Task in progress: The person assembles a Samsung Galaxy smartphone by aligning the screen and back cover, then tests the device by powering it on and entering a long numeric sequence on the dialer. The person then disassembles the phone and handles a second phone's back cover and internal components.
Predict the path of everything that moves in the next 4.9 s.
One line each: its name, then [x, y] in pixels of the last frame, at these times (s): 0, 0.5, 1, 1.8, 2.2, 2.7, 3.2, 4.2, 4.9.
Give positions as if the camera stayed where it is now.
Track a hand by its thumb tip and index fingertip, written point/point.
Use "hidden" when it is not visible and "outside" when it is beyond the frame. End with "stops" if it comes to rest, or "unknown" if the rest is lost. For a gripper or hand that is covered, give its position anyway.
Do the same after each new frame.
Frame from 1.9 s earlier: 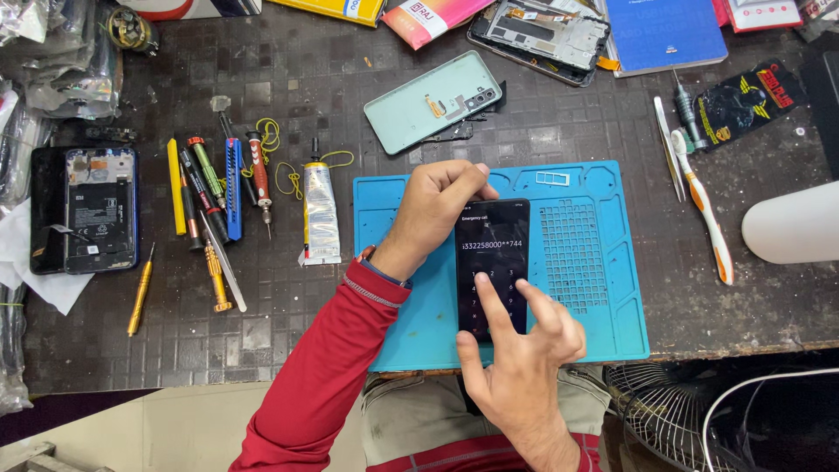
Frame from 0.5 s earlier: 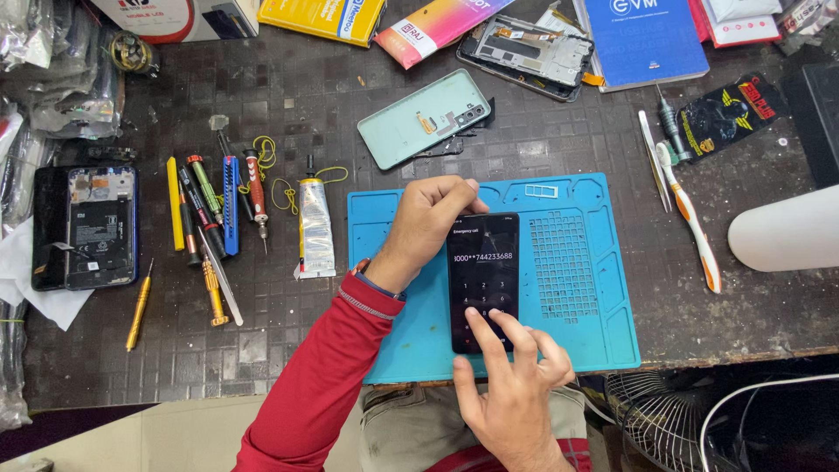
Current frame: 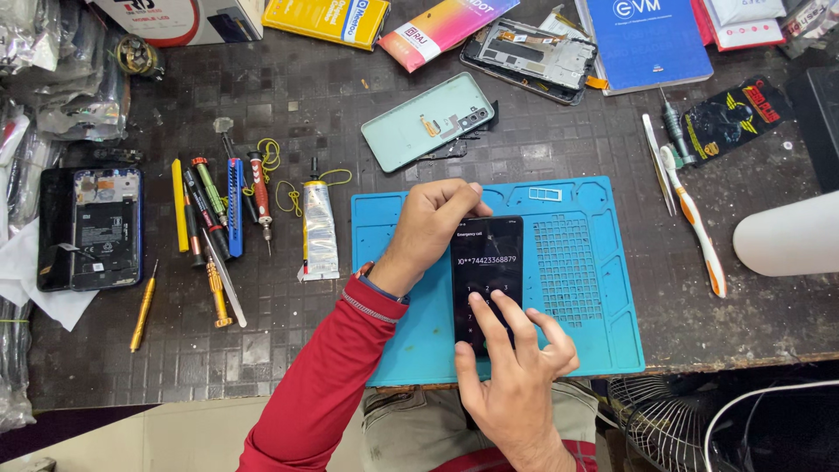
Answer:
right hand: [463, 344]/[474, 302] [466, 339]/[479, 296] [466, 343]/[481, 298] [456, 351]/[476, 300] [455, 354]/[475, 296] [455, 354]/[473, 297] [457, 349]/[472, 301] [468, 341]/[514, 292] [456, 356]/[473, 308]

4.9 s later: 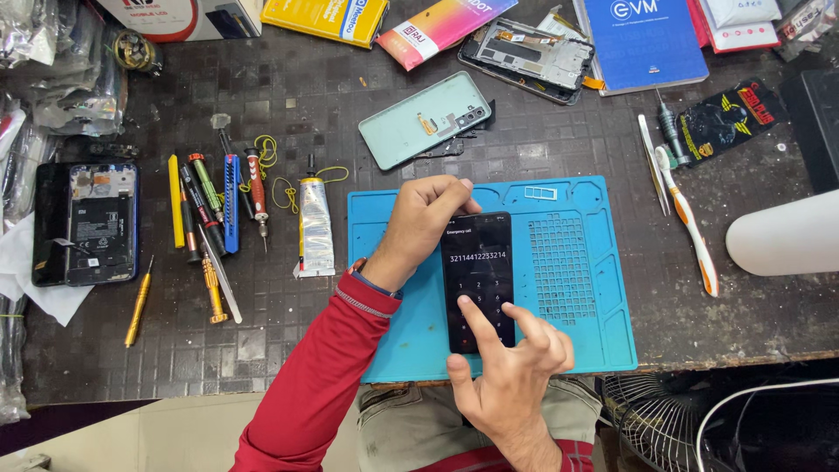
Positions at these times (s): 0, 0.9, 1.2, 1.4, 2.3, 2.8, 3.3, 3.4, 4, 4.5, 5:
black smartphone with open back: [478, 281] [478, 281] [480, 281] [479, 281] [488, 284] [508, 276] [504, 281] [505, 280] [494, 254] stops
left hand: [467, 184]/[476, 210] [467, 183]/[475, 210] [467, 184]/[476, 211] [468, 184]/[475, 211] [496, 212]/[487, 215] [506, 219]/[521, 206] [498, 216]/[510, 210] [498, 215]/[510, 207] [481, 193]/[490, 187] [474, 191]/[488, 182] [470, 200]/[486, 181]
right hand: [452, 351]/[469, 303] [463, 342]/[479, 303] [459, 343]/[466, 304] [460, 342]/[468, 305] [447, 328]/[535, 274] [478, 318]/[549, 268] [544, 281]/[530, 270] [545, 294]/[530, 271] [513, 325]/[521, 246] [507, 309]/[523, 242] [512, 307]/[525, 245]

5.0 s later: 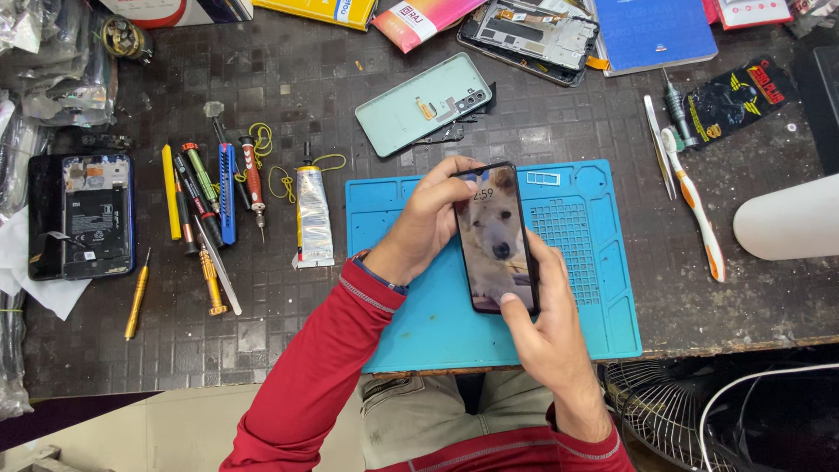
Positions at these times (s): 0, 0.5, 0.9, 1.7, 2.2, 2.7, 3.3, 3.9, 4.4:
black smartphone with open back: [494, 239] [506, 248] [503, 248] stops
left hand: [467, 187]/[483, 168] [473, 203]/[508, 179] [470, 204]/[502, 177] [473, 205]/[502, 177] [472, 211]/[504, 185] [468, 215]/[505, 186] [469, 214]/[504, 186] [466, 205]/[496, 182] [467, 205]/[496, 185]
right hand: [511, 296]/[523, 232] [538, 266]/[527, 250] [521, 289]/[525, 248] [515, 289]/[526, 248] [493, 285]/[522, 253] [517, 276]/[522, 254] [526, 276]/[522, 256] [516, 297]/[520, 249] [499, 290]/[518, 246]

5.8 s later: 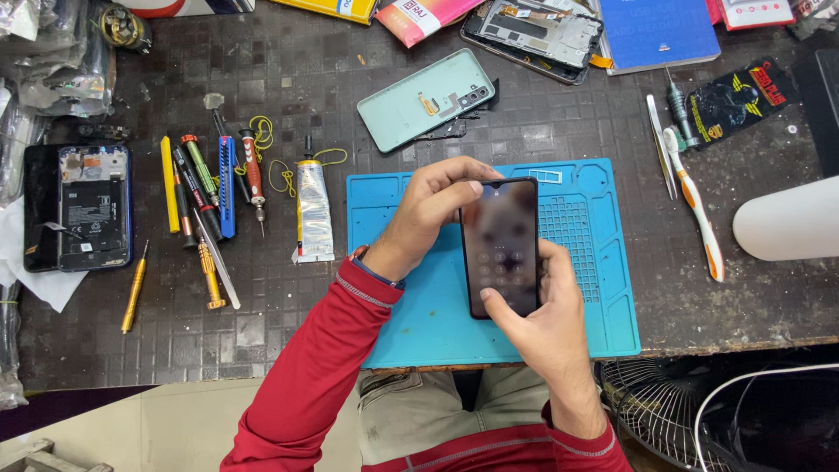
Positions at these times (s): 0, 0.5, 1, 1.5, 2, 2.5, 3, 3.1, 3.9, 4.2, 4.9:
right hand: [485, 292]/[516, 246] [486, 292]/[517, 244] [502, 291]/[517, 247] [503, 275]/[518, 252] [520, 263]/[520, 259] [510, 267]/[519, 257] [504, 266]/[517, 257] [504, 266]/[517, 257] [517, 263]/[514, 251] [530, 264]/[516, 252] [519, 276]/[513, 249]

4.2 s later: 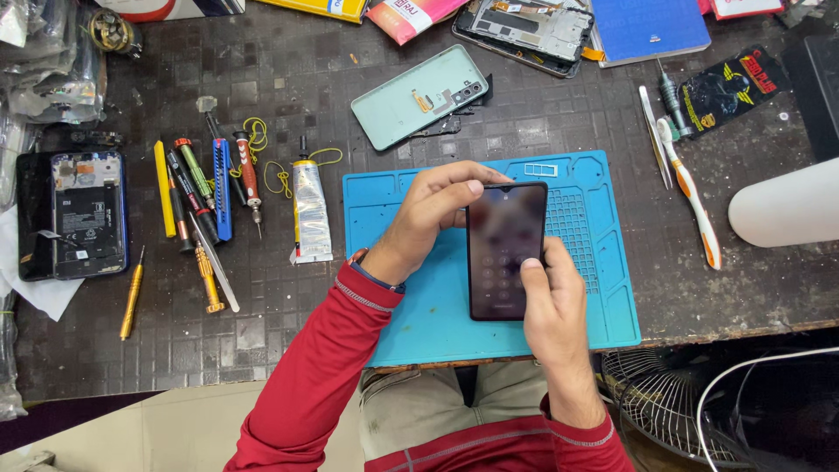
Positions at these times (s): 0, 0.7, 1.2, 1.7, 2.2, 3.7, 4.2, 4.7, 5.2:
black smartphone with open back: [506, 252] [500, 251] [508, 254] [508, 257] [524, 242] [502, 287] stops
left hand: [473, 188]/[507, 185] [474, 180]/[500, 182] [473, 184]/[504, 179] [470, 185]/[501, 178] [437, 163]/[483, 161] [433, 157]/[463, 154] [440, 162]/[467, 159] [422, 150]/[452, 149] [385, 128]/[410, 129]
right hand: [529, 260]/[516, 248] [519, 272]/[512, 246] [538, 263]/[518, 250] [528, 267]/[520, 252] [549, 278]/[554, 254] [518, 326]/[496, 297] stops

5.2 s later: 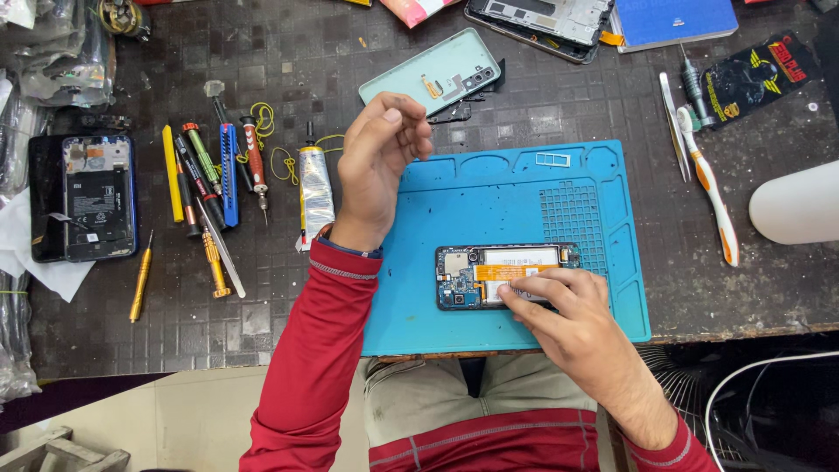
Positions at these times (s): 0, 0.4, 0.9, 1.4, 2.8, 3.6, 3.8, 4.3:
mint green phone back cover: [433, 76] [433, 76] [427, 81] [428, 77] [469, 115] [471, 120] [467, 104] [459, 97]
left hand: [391, 112]/[418, 114] [402, 125]/[395, 104] [402, 130]/[394, 119] [393, 116]/[388, 112] [420, 111]/[421, 96] [432, 121]/[420, 92] [428, 116]/[409, 90] [421, 116]/[401, 91]
right hand: [522, 321]/[501, 292] [539, 293]/[535, 266] [510, 80]/[509, 72] [505, 96]/[507, 71] [515, 117]/[514, 99] [487, 133]/[493, 126] stops

